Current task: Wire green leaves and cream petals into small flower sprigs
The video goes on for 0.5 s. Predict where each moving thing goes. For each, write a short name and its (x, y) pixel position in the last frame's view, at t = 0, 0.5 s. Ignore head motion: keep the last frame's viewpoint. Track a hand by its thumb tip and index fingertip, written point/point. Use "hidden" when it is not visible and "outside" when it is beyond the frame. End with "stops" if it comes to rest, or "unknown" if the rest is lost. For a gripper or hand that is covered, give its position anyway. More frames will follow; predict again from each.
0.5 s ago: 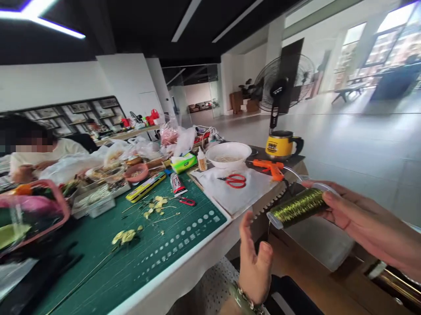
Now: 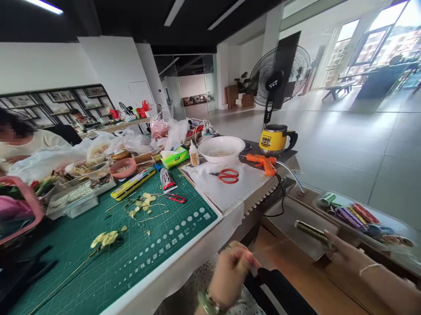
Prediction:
left hand: (253, 250)/(256, 269) (274, 225)/(284, 246)

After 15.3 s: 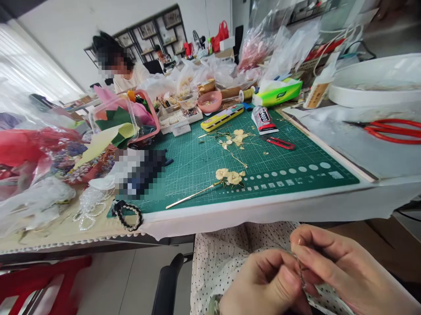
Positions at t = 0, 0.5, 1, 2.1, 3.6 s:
thin wire sprig with white bud: (301, 272) (303, 264) (303, 267) (292, 265) hidden
left hand: (307, 276)/(305, 294) (321, 295)/(302, 287) (347, 309)/(296, 284) (314, 276)/(296, 289) (323, 266)/(293, 259)
right hand: (286, 241)/(298, 267) (290, 246)/(308, 274) (287, 243)/(299, 271) (284, 251)/(287, 278) (280, 270)/(276, 282)

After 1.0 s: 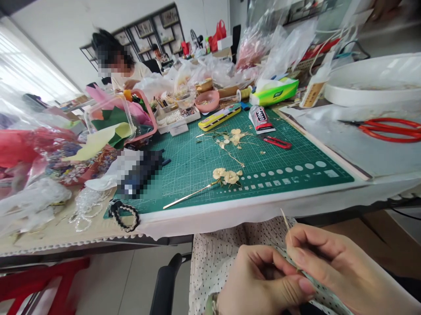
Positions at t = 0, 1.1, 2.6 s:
thin wire sprig with white bud: (297, 265) (287, 263) hidden
left hand: (339, 306)/(291, 282) (308, 274)/(291, 288) (316, 264)/(288, 257)
right hand: (282, 242)/(294, 269) (279, 250)/(283, 277) (275, 269)/(272, 281)

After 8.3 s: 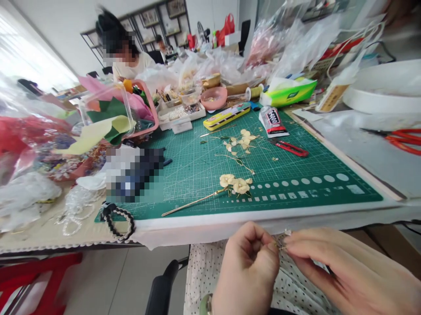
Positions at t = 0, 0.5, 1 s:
left hand: (285, 242)/(271, 250) (289, 242)/(273, 256) (294, 245)/(276, 261)
right hand: (295, 247)/(283, 248) (298, 248)/(296, 245) (291, 249)/(297, 251)

